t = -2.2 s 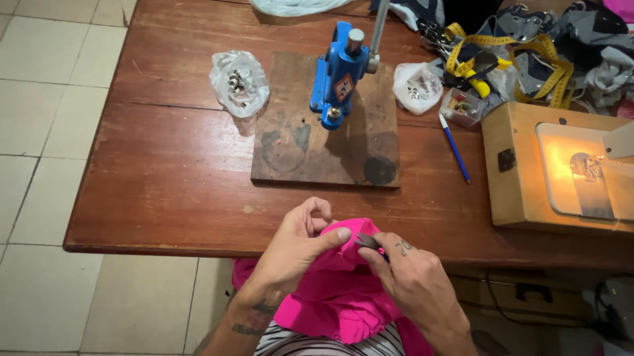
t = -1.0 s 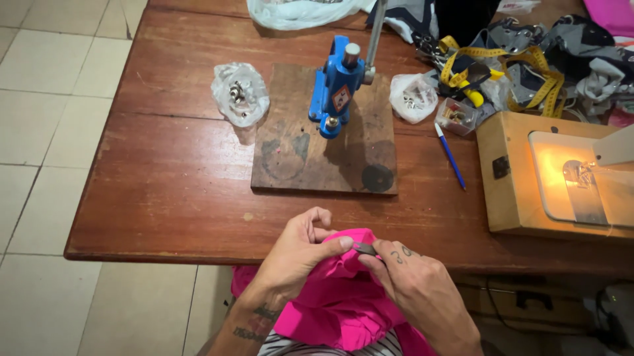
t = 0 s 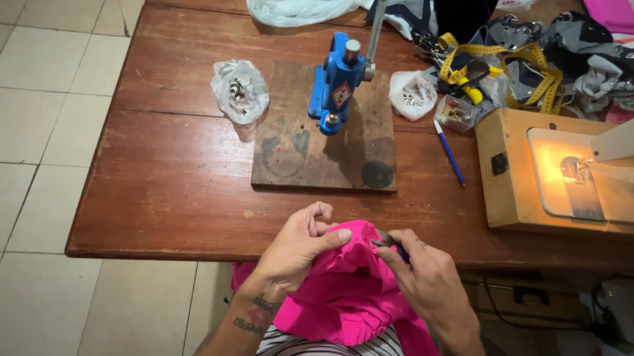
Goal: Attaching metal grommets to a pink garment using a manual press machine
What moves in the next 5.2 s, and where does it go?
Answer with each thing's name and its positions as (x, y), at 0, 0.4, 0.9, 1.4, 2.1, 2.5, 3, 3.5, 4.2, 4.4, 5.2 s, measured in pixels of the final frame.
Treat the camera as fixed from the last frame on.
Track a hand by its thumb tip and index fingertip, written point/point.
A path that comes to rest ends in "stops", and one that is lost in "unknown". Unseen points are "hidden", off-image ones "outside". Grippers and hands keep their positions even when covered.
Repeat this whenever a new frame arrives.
pink garment: (337, 293) (340, 292) (338, 288) (333, 258) (304, 256) (293, 256) (298, 260) (316, 259) (317, 268) (324, 259) (323, 219)
dark thread snips: (392, 245) (389, 222) (381, 210) (381, 162) (425, 156) stops
silver metal grommet: hidden hidden hidden hidden hidden hidden (233, 92) (328, 120) (332, 121) (332, 121) hidden
left hand: (348, 235)/(329, 222) (355, 232)/(331, 221) (334, 222)/(335, 212) (296, 161)/(303, 170) (276, 182)/(281, 186) (272, 183)/(276, 187) (273, 183)/(278, 183) (274, 183)/(280, 185) (285, 176)/(292, 178) (297, 161)/(302, 163) (312, 100)/(307, 101)
right hand: (379, 258)/(388, 241) (362, 222)/(369, 235) (358, 207)/(362, 223) (370, 158)/(376, 159) (283, 145)/(267, 129) (235, 90)/(232, 91) (244, 104)/(234, 93) (332, 123)/(340, 116) (330, 199)/(324, 199) (361, 174)/(350, 176) (341, 104)/(343, 111)

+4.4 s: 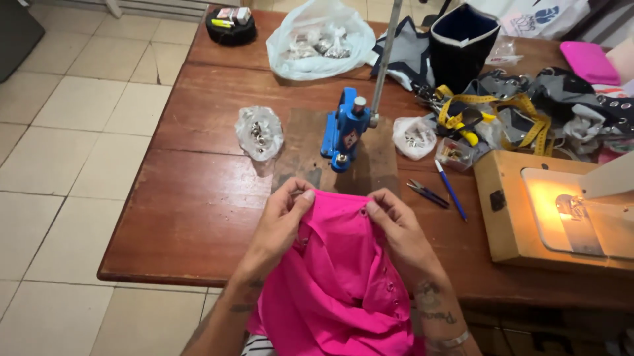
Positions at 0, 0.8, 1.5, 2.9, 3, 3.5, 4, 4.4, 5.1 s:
pink garment: (335, 282) (333, 246) (330, 245) (330, 248) (329, 246) (331, 247) (330, 249) (334, 248) (339, 249)
left hand: (311, 192)/(316, 194) (324, 140)/(320, 141) (332, 152)/(336, 144) (339, 163)/(338, 148) stops
right hand: (367, 204)/(358, 206) (349, 143)/(351, 149) (347, 144)/(351, 151) (343, 148)/(348, 151) (343, 149)/(347, 150) (343, 151)/(347, 152) (347, 154)/(349, 155) (383, 144)/(386, 138) (411, 133)/(415, 129)

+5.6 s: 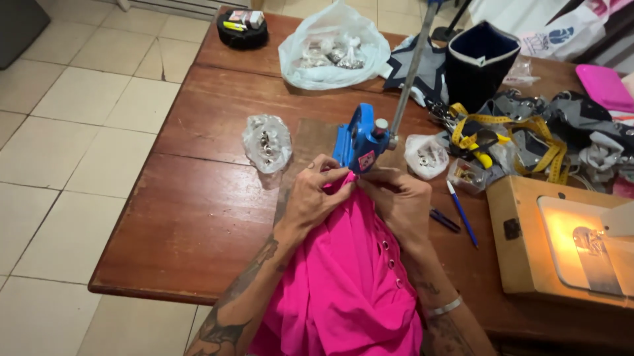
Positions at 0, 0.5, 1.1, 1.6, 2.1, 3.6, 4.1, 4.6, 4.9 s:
pink garment: (342, 277) (343, 276) (342, 276) (341, 276) (339, 273) (327, 285) stops
metal press lever with blue grip: (417, 54) (417, 54) (417, 54) (417, 54) (417, 54) (410, 198) (391, 206) (396, 206) (471, 45)
left hand: (352, 185)/(352, 171) (352, 185)/(353, 171) (352, 185)/(353, 170) (352, 185)/(353, 171) (335, 177)/(340, 159) (451, 300)/(447, 290) (380, 232)/(359, 252) (416, 317)/(406, 304) (509, 50)/(501, 70)
right hand: (354, 181)/(360, 174) (344, 182)/(351, 175) (342, 180)/(351, 172) (341, 180)/(368, 148) (349, 184)/(366, 160) (380, 178)/(386, 153) (359, 182)/(383, 157) (357, 182)/(383, 160) (365, 174)/(373, 157)

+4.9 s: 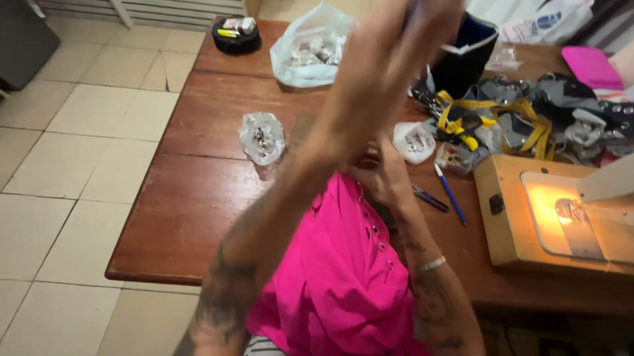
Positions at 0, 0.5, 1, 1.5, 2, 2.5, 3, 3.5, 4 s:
pink garment: (335, 275) (335, 275) (330, 258) (333, 256) (332, 300) outside (353, 297) (353, 286) (348, 289)
metal press lever with blue grip: (408, 30) (386, 44) (382, 93) stops
silver metal grommet: hidden (341, 165) (343, 162) (346, 170) (356, 229) (438, 330) (371, 235) (363, 236) (360, 239)
left hand: (432, 31)/(432, 49) outside (324, 168)/(323, 175) (318, 162)/(320, 174) (310, 223)/(312, 232) (349, 297)/(349, 288) (341, 224)/(340, 223) (346, 235)/(343, 226) (343, 234)/(334, 222)
right hand: (349, 160)/(356, 144) (341, 168)/(355, 144) (349, 167)/(351, 171) (358, 165)/(357, 164) (378, 219)/(387, 215) (496, 298)/(502, 297) (393, 229)/(395, 227) (420, 201)/(424, 189) (433, 196)/(429, 194)

